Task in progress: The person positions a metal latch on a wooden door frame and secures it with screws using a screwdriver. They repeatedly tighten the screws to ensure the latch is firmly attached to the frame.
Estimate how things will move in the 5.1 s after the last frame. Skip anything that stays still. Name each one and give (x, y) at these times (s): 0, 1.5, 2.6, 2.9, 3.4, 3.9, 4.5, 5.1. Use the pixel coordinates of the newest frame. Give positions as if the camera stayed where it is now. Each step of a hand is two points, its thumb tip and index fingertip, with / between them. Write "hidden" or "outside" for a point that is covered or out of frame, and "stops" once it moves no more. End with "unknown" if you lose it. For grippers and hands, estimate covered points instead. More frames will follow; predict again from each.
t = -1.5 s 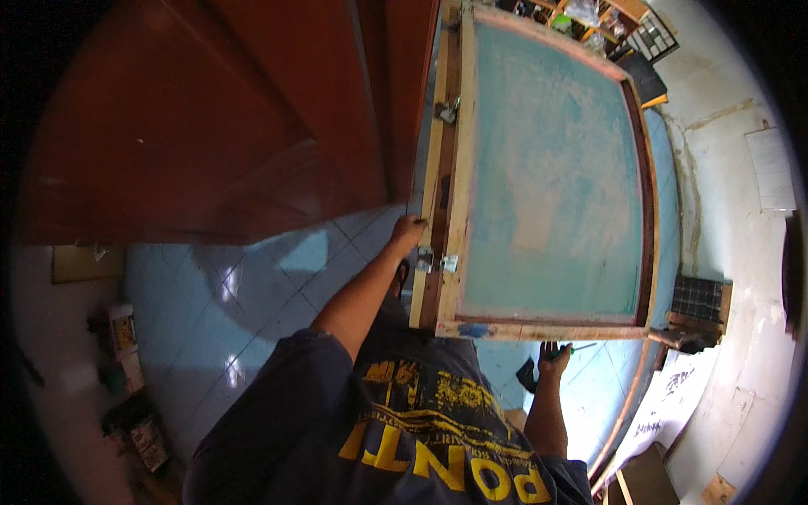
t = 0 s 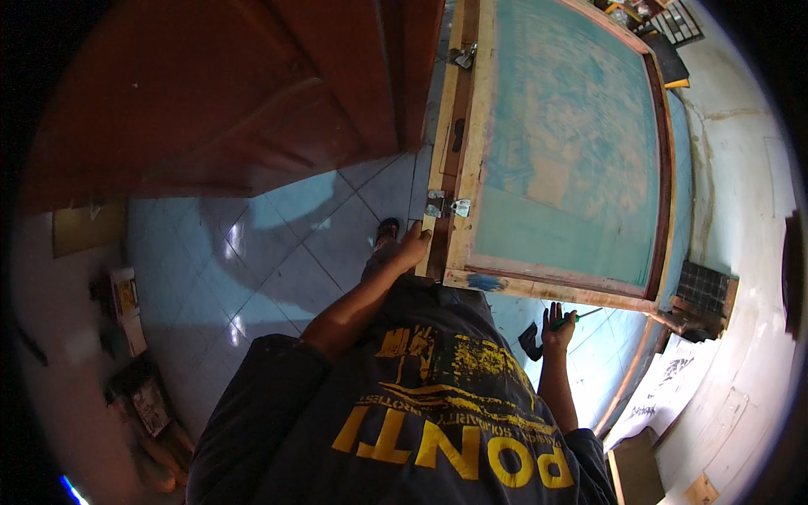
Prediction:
green-handled screwdriver: (574, 318) (480, 475) (524, 472) (504, 490) (531, 484) (554, 350) (443, 233) (478, 248)
small metal screw: hidden hidden hidden hidden hidden (529, 361) (423, 251) (440, 199)
left hand: (429, 232)/(423, 225) (400, 154)/(401, 161) (385, 207)/(374, 200) (382, 200)/(371, 192) (442, 228)/(443, 215) (506, 368)/(519, 352) (420, 253)/(422, 245) (435, 202)/(440, 197)
right hand: (577, 311)/(566, 312) (480, 466)/(474, 465) (518, 470)/(515, 472) (503, 481)/(500, 481) (534, 481)/(532, 481) (531, 366)/(536, 364) (432, 256)/(446, 254) (475, 272)/(488, 260)

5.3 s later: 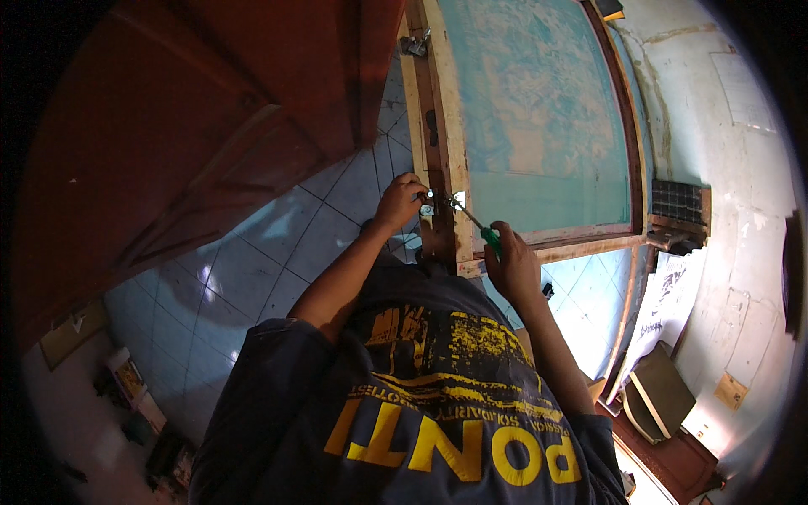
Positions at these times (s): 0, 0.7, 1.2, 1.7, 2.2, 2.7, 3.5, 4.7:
green-handled screwdriver: (481, 227) (455, 201) (453, 200) (453, 199) (451, 196) (452, 193) (460, 196) (454, 197)
small metal screw: (427, 194) (431, 196) (433, 196) (434, 195) (434, 195) (438, 194) stops
right hand: (490, 247)/(495, 230) (475, 206)/(474, 205) (472, 204)/(469, 200) (474, 205)/(472, 201) (471, 202)/(469, 198) (459, 194)/(470, 193) (467, 204)/(478, 199) (473, 204)/(471, 198)

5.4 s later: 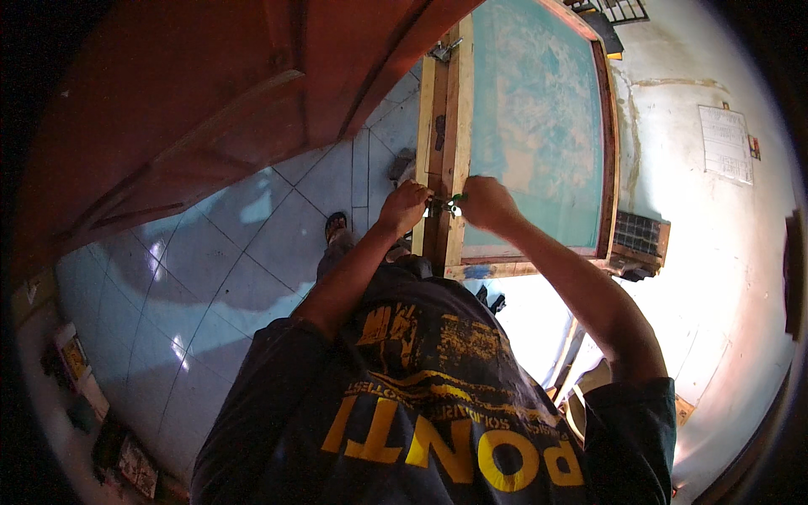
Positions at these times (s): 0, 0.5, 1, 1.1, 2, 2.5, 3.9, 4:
left hand: (422, 202)/(428, 192) (420, 205)/(426, 191) (417, 203)/(425, 194) (417, 203)/(426, 194) (421, 202)/(416, 197) (414, 221)/(424, 184) (417, 213)/(414, 207) (417, 213)/(414, 207)

